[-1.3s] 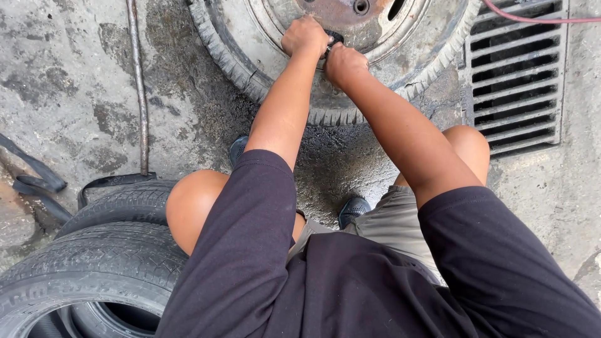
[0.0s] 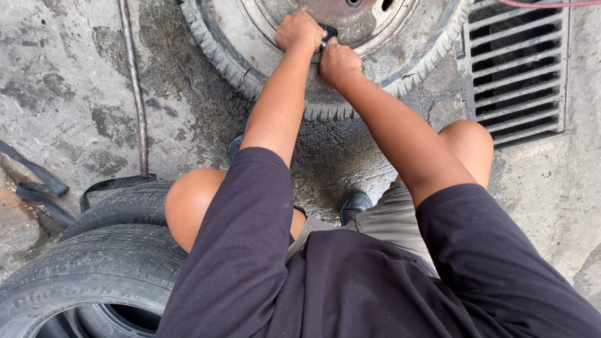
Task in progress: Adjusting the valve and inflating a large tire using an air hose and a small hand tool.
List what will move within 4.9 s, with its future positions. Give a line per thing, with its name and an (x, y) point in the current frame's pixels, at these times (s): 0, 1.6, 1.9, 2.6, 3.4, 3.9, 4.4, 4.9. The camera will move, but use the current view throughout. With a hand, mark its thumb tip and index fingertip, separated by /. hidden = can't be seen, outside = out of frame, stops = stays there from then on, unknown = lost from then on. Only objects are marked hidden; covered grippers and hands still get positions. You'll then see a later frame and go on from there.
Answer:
red air hose with metal chuck: (323, 41) (335, 53) (338, 53) (345, 51) (347, 52) (339, 49) stops
left hand: (325, 32)/(305, 29) (333, 37)/(310, 31) (331, 32)/(313, 29) (336, 35)/(330, 40) (340, 38)/(333, 39) (342, 40)/(323, 35) stops

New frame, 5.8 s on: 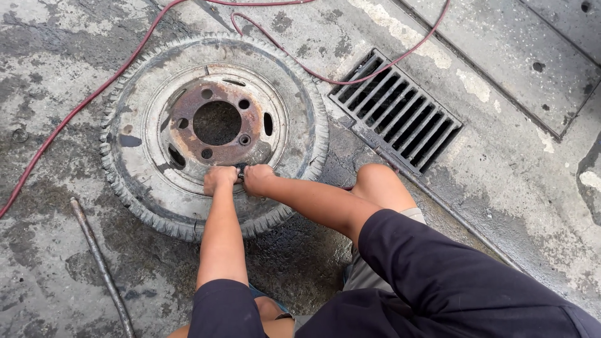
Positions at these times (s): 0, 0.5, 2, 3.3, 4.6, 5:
left hand: (233, 172)/(222, 174) (228, 172)/(220, 174) (221, 169)/(223, 174) stops

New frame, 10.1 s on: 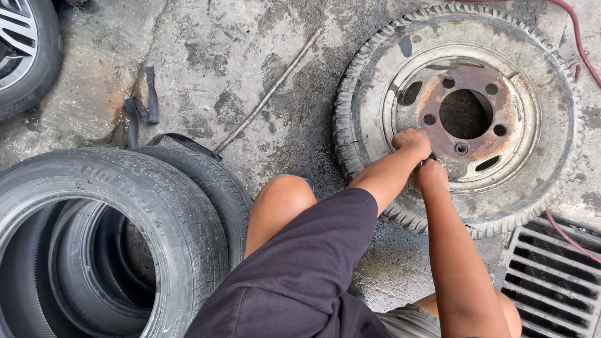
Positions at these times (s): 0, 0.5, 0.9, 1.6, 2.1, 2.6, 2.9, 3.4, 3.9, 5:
red air hose with metal chuck: (422, 162) (421, 165) (421, 163) (424, 165) (422, 168) (422, 166) (422, 166) (421, 167) (423, 168) (424, 175)
right hand: (421, 167)/(425, 174) (426, 167)/(425, 172) (423, 166)/(422, 172) (423, 171)/(424, 174) (421, 170)/(425, 179) (421, 171)/(423, 180) (419, 171)/(422, 179) (417, 170)/(421, 178) (418, 170)/(431, 173) (453, 168)/(462, 161)

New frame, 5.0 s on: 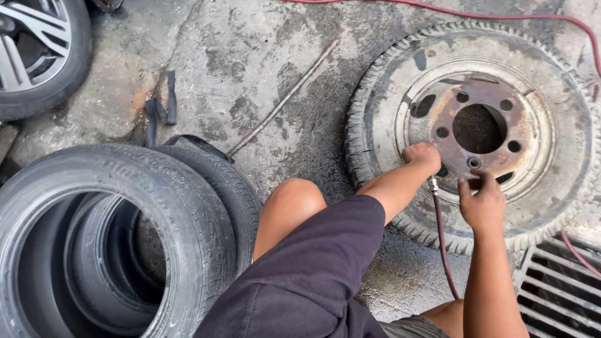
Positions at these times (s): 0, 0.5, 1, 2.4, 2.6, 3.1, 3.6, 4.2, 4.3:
right hand: (462, 178)/(471, 172) (429, 187)/(436, 182) (428, 183)/(434, 173) (549, 164)/(527, 179) (483, 165)/(522, 148) (428, 186)/(437, 173) (432, 180)/(437, 173) stops

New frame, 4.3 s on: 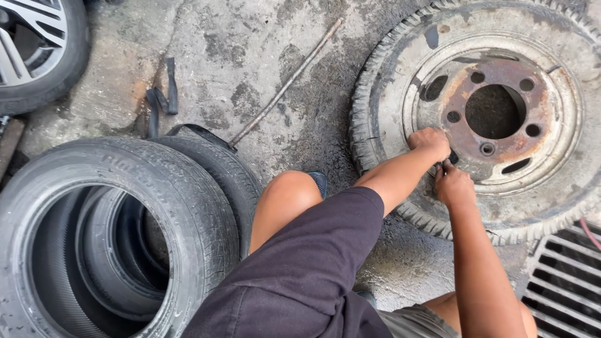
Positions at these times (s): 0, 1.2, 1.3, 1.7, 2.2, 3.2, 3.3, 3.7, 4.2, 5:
left hand: (440, 142)/(436, 147) (441, 143)/(437, 148) (442, 144)/(437, 149) (446, 151)/(439, 153) (447, 150)/(438, 154) (452, 152)/(441, 155) stops
right hand: (440, 167)/(443, 162) (438, 168)/(439, 168) (440, 168)/(439, 171) (446, 173)/(442, 174) (446, 169)/(445, 167) (449, 178)/(449, 169) (447, 178)/(449, 167) (444, 176)/(450, 165) (444, 175)/(445, 165) (448, 178)/(444, 166)

